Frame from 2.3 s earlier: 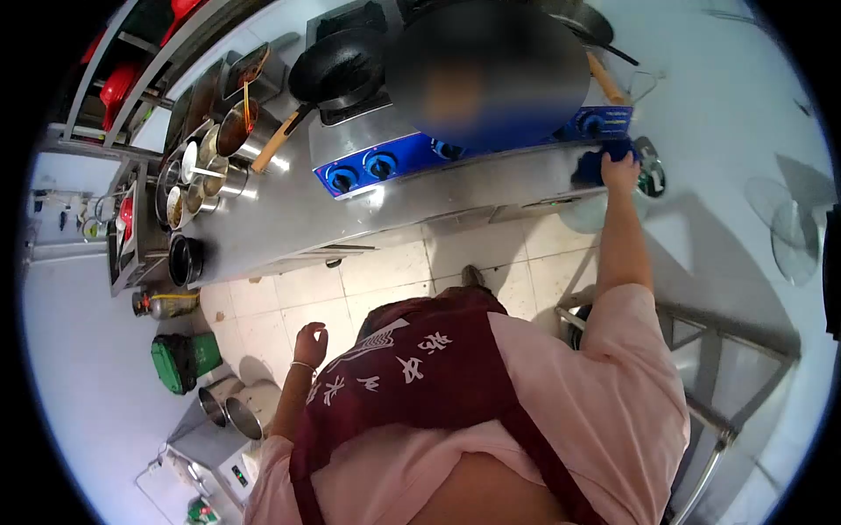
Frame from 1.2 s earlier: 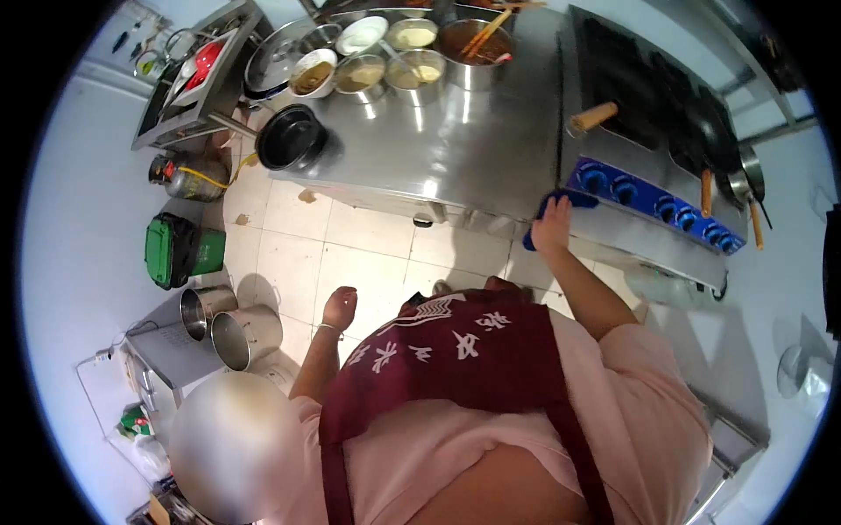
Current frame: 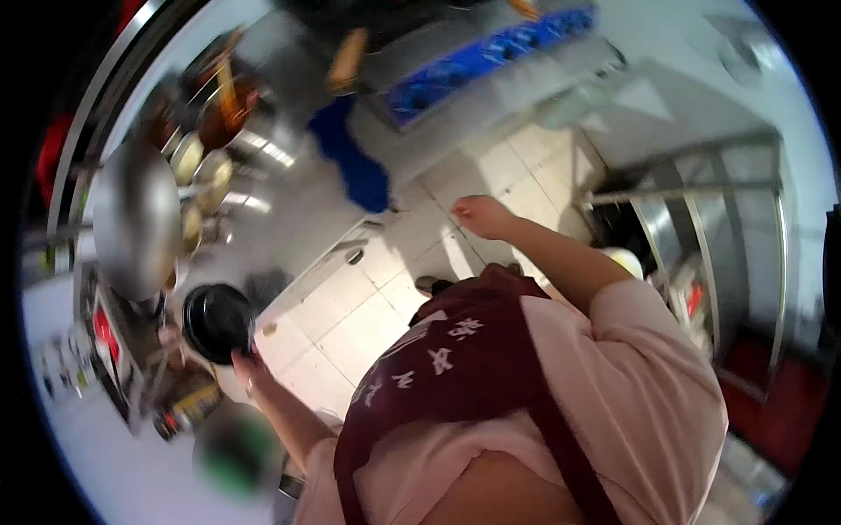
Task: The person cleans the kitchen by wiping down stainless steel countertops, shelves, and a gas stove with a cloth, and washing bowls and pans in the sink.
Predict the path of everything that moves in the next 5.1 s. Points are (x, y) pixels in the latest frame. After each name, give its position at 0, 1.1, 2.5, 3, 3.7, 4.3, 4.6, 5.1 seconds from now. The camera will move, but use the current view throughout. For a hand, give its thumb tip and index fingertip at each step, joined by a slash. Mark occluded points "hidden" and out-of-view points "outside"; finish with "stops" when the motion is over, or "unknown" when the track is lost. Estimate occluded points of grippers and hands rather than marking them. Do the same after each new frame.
blue cleaning cloth: (351, 155) (351, 155) (351, 155) (351, 155) (351, 155) (337, 146) (337, 145) hidden
black round pot: (218, 323) (608, 232) (613, 212) (615, 211) hidden hidden hidden hidden
left hand: (233, 344)/(234, 336) (545, 262)/(539, 262) (508, 286)/(504, 287) (508, 283)/(503, 283) (442, 306)/(438, 302) (349, 388)/(347, 383) (336, 418)/(334, 412) (316, 469)/(316, 466)
right hand: (457, 217)/(457, 214) (603, 248)/(603, 246) (621, 222)/(618, 221) (610, 221)/(607, 220) (530, 210)/(526, 208) (356, 187)/(331, 164) (344, 181)/(319, 165) (232, 368)/(224, 361)

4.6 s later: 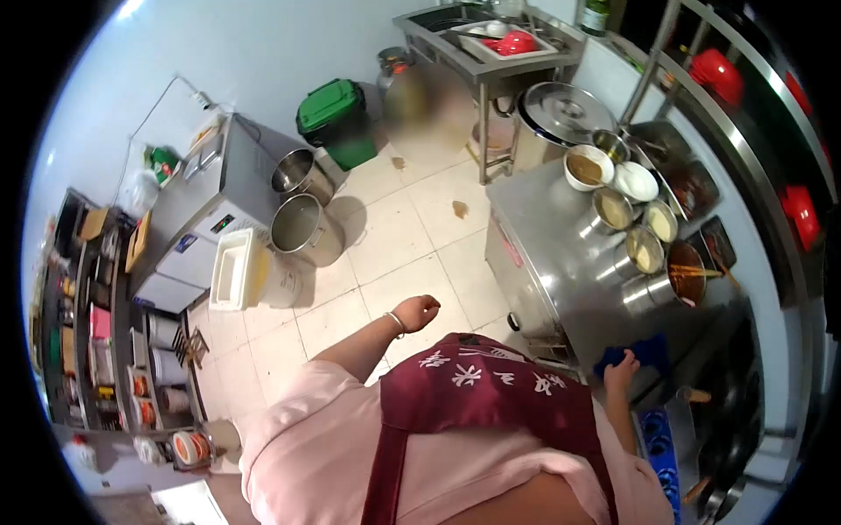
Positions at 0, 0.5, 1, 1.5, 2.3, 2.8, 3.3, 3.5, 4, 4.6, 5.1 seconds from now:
stack of translucent plastic bowls: (509, 7) (509, 7) (509, 7) (509, 7) (509, 7) (509, 8) (508, 11) (505, 12) (489, 6) outside outside
stack of steel bowls: hidden hidden hidden hidden (499, 9) (499, 9) (499, 9) (498, 9) (497, 7) outside outside
left hand: (435, 310)/(436, 305) (358, 245)/(359, 244) (338, 159)/(341, 162) (364, 81)/(366, 84) (450, 3)/(454, 8) outside/(494, 10) (492, 10)/(497, 13) (489, 11)/(494, 13) (476, 6)/(483, 6) outside outside
right hand: (612, 364)/(628, 346) (502, 222)/(506, 213) (439, 122)/(442, 121) (451, 46)/(452, 50) (478, 35)/(479, 39) (488, 37)/(488, 40) (484, 21)/(487, 24) (498, 19)/(505, 22) (497, 11)/(499, 15) outside outside

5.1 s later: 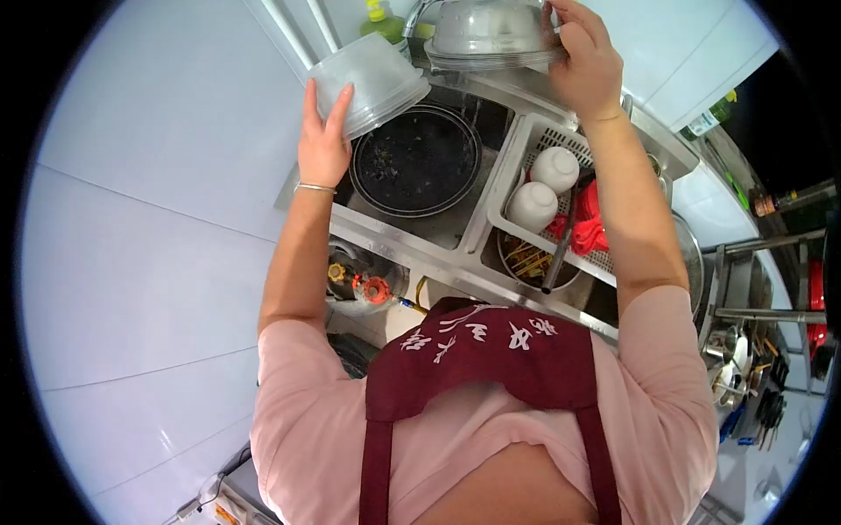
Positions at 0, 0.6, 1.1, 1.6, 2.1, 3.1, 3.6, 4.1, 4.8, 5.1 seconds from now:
stack of translucent plastic bowls: (368, 85) (341, 31) (339, 69) (345, 101) (341, 83) (444, 126) (702, 414) (692, 503) outside outside
stack of steel bowls: (493, 34) (529, 3) (471, 52) (504, 56) (526, 68) (611, 226) (655, 488) outside outside outside
left hand: (334, 127)/(351, 86) (304, 80)/(327, 34) (317, 122)/(328, 74) (318, 127)/(322, 84) (312, 115)/(302, 77) (402, 153)/(407, 119) (696, 396)/(709, 388) (699, 493)/(702, 491) (720, 520)/(718, 520) outside
right hand: (562, 36)/(555, 22) outside (526, 52)/(512, 17) (542, 66)/(540, 43) (559, 86)/(559, 71) (641, 253)/(650, 234) (645, 508)/(651, 504) outside outside outside

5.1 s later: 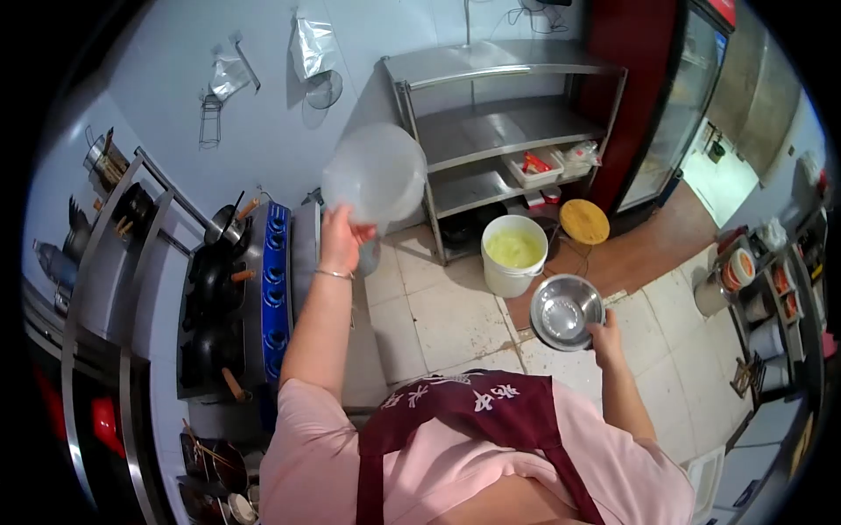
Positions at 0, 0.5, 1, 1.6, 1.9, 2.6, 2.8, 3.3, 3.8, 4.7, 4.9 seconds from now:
blue cleaning cloth: (290, 429) (290, 429) (290, 429) (290, 429) (290, 429) (290, 429) (290, 429) (288, 432) (322, 523) outside outside
stack of translucent plastic bowls: (374, 175) (385, 40) (416, 45) (419, 44) (419, 44) hidden hidden hidden hidden hidden hidden
stack of steel bowls: (568, 312) (543, 193) (537, 91) (466, 39) (459, 39) hidden hidden hidden hidden hidden hidden
left hand: (348, 206)/(354, 200) (371, 53)/(371, 33) (418, 64)/(426, 54) (379, 89)/(381, 78) (362, 127)/(361, 118) (393, 405)/(376, 407) (433, 488)/(418, 492) outside outside outside outside
right hand: (589, 327)/(594, 313) (560, 204)/(566, 196) (558, 96)/(563, 87) (482, 42)/(463, 36) (471, 40)/(469, 30) (386, 290)/(374, 292) (376, 381)/(365, 387) (292, 445)/(272, 434) outside outside outside

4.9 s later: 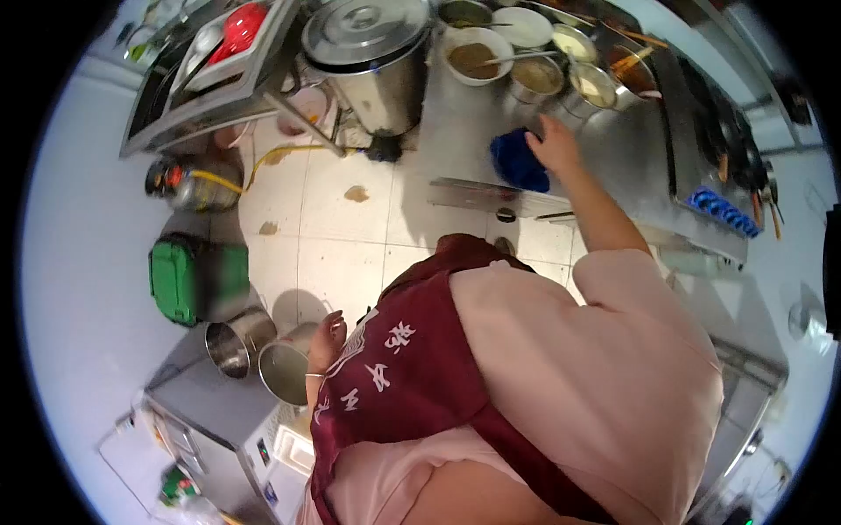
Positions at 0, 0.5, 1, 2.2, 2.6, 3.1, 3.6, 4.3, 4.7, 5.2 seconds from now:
blue cleaning cloth: (519, 159) (603, 168) (568, 170) (652, 183) (645, 185) (649, 174) stops
long black chopsticks: (775, 201) (775, 201) (775, 201) (775, 201) (775, 201) (775, 201) (775, 201) (772, 190) (771, 150) (739, 107)
left hand: (342, 323)/(338, 312) (401, 255)/(400, 242) (442, 274)/(435, 264) (514, 181)/(482, 168) (517, 181)/(494, 174) (538, 174)/(522, 163) (755, 169)/(748, 164) (754, 175)/(754, 176) (776, 179)/(772, 180) (750, 136)/(748, 143)
right hand: (520, 140)/(533, 120) (594, 172)/(594, 155) (572, 186)/(565, 168) (656, 194)/(656, 180) (663, 193)/(664, 182) (707, 245)/(703, 238) (787, 246)/(786, 242) (781, 211)/(780, 210) (777, 197)/(770, 199) (777, 209)/(774, 205)

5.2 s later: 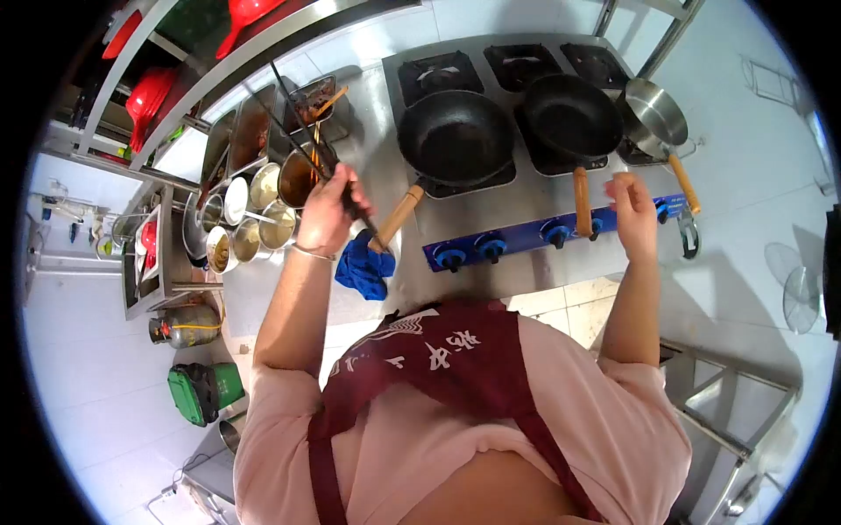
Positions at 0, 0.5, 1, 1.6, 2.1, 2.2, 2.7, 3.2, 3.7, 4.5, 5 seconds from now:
long black chopsticks: (310, 147) (412, 154) (431, 154) (401, 168) (308, 241) (284, 268) (217, 416) (198, 446) (167, 436) (115, 327) (118, 294)
large black wok with wooden handle: (456, 136) (457, 138) (457, 139) (436, 138) (329, 190) (298, 216) (207, 392) (186, 434) (156, 425) (110, 321) (118, 288)
black frying pan with wooden handle: (573, 118) (574, 114) (676, 92) (664, 103) (655, 101) (642, 95) (271, 187) (155, 323) (127, 346) (118, 276) (131, 265)
steel saucepan with wooden handle: (652, 118) (652, 118) (652, 118) (646, 125) (640, 132) (627, 130) (282, 233) (173, 340) (139, 356) (126, 280) (135, 265)
left hand: (345, 167)/(359, 176) (406, 212)/(403, 216) (418, 228)/(416, 227) (403, 257)/(402, 249) (333, 324)/(332, 313) (312, 346)/(311, 335) (248, 458)/(249, 454) (220, 466)/(222, 464) (178, 441)/(180, 441) (119, 341)/(121, 342) (120, 308)/(122, 309)
right hand: (609, 185)/(606, 177) (584, 192)/(584, 191) (688, 159)/(686, 160) (696, 174)/(683, 175) (670, 185)/(663, 179) (659, 192)/(653, 185) (312, 340)/(312, 315) (175, 369)/(177, 365) (136, 358)/(138, 358) (121, 294)/(124, 293) (130, 284)/(133, 280)

